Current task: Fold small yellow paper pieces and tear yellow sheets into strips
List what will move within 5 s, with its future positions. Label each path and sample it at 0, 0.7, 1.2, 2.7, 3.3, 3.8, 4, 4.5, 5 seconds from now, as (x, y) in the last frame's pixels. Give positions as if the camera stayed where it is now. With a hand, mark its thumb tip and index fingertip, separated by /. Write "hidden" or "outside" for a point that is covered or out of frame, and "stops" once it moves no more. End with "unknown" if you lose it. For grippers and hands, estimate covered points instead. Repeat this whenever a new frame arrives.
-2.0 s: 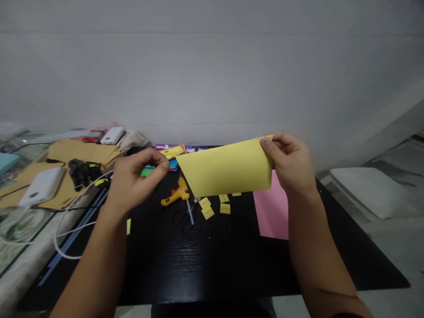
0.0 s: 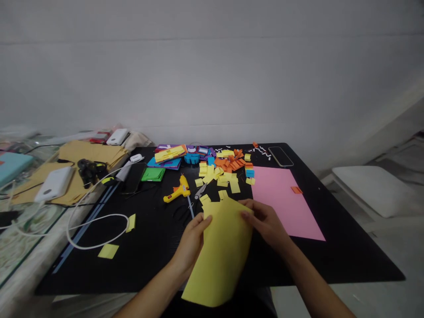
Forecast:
yellow paper sheet: (220, 251) (226, 232) (215, 216) (214, 230) (215, 233) (216, 236) (228, 245) (230, 254) (231, 258)
left hand: (216, 216)/(214, 220) (221, 198)/(220, 202) (211, 184)/(212, 190) (214, 184)/(213, 190) (216, 183)/(214, 190) (216, 182)/(215, 188) (215, 199)/(219, 196) (219, 242)/(225, 223) (222, 245)/(225, 223)
right hand: (241, 210)/(244, 216) (233, 194)/(235, 199) (213, 185)/(215, 187) (217, 184)/(218, 187) (216, 185)/(219, 188) (219, 185)/(220, 187) (226, 197)/(226, 199) (238, 236)/(232, 217) (238, 236)/(232, 216)

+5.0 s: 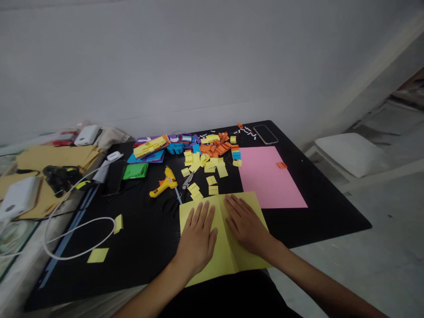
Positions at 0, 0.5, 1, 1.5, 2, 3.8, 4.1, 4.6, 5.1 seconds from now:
yellow paper sheet: (223, 238) (223, 238) (224, 239) (222, 231) (202, 229) (164, 218) (201, 218) (214, 214) (205, 221)
yellow paper half sheet: hidden hidden hidden hidden hidden (273, 170) (259, 175) (255, 175) (255, 175)
left hand: (215, 228)/(215, 207) (215, 228)/(215, 207) (215, 229)/(215, 207) (213, 225)/(214, 208) (216, 236)/(214, 212) (144, 223)/(141, 217) (177, 196)/(177, 199) (192, 187)/(188, 189) (182, 197)/(184, 212)

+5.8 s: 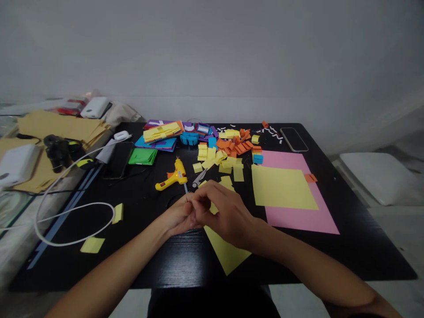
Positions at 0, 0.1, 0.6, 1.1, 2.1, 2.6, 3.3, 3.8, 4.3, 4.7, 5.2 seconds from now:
yellow paper sheet: (227, 243) (227, 243) (227, 243) (227, 243) (230, 224) (226, 227) (222, 218) (219, 212) (224, 234) (207, 241) (200, 248)
left hand: (196, 205)/(199, 207) (196, 206)/(195, 212) (201, 205)/(203, 206) (199, 206)/(200, 212) (213, 201)/(204, 203) (209, 198)/(204, 201) (189, 178)/(191, 198) (200, 182)/(197, 180) (222, 208)/(222, 195) (221, 204)/(215, 196) (218, 203)/(215, 208)
right hand: (195, 203)/(197, 209) (195, 201)/(195, 206) (195, 210)/(190, 211) (222, 179)/(222, 188) (230, 189)/(231, 184) (228, 191)/(227, 194) (232, 183)/(231, 182) (234, 185)/(229, 179) (221, 199)/(230, 191) (225, 202)/(221, 192) (219, 208)/(219, 201)

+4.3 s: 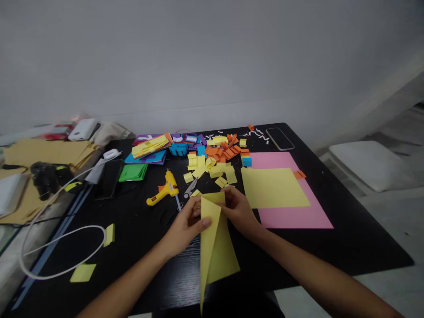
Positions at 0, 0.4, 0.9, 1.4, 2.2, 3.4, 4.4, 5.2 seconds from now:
yellow paper sheet: (215, 245) (198, 254) (193, 262) (187, 264) (186, 267) (186, 267) (188, 267) (194, 259)
left hand: (211, 217)/(212, 204) (211, 213)/(207, 205) (209, 212)/(208, 217) (207, 215)/(207, 219) (209, 222)/(206, 223) (210, 221)/(206, 224) (210, 218)/(206, 221) (197, 199)/(197, 206)
right hand: (212, 207)/(220, 198) (215, 211)/(211, 200) (209, 217)/(209, 210) (211, 220)/(209, 212) (210, 226)/(208, 216) (210, 225)/(208, 217) (209, 218)/(212, 221) (214, 208)/(217, 212)

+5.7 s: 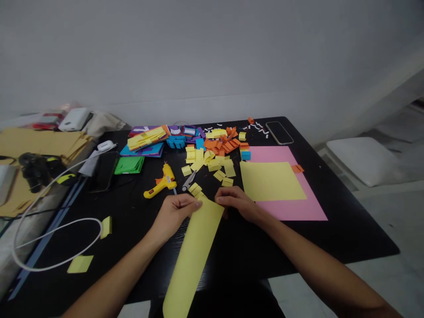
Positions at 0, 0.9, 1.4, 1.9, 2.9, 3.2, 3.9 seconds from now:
yellow paper sheet: (193, 254) (216, 223) (229, 231) (230, 234) (236, 238) (237, 240) (238, 241)
left hand: (206, 203)/(202, 210) (200, 199)/(197, 204) (210, 206)/(202, 215) (212, 210)/(205, 217) (205, 213)/(209, 201) (206, 216)/(210, 204) (206, 215)/(210, 206)
right hand: (214, 202)/(218, 207) (211, 215)/(208, 210) (208, 205)/(208, 201) (207, 204)/(211, 203) (208, 207)/(209, 201) (207, 210)/(210, 203) (207, 211)/(208, 203)

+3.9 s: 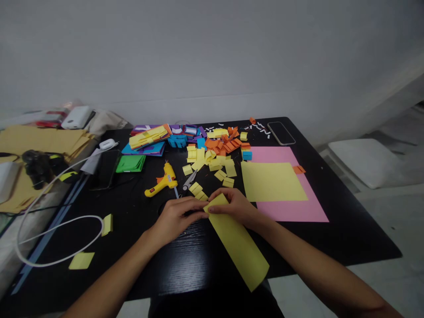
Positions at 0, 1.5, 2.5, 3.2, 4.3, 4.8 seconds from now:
yellow paper sheet: (238, 241) (228, 233) (227, 230) (213, 239) (214, 241) (220, 274)
left hand: (207, 215)/(211, 206) (200, 200)/(197, 208) (198, 198)/(194, 206) (185, 215)/(180, 227) (215, 277)/(216, 241) (197, 274)/(213, 261)
right hand: (207, 210)/(209, 203) (214, 192)/(214, 196) (213, 193)/(218, 200) (222, 226)/(225, 228) (230, 278)/(221, 243) (242, 262)/(229, 253)

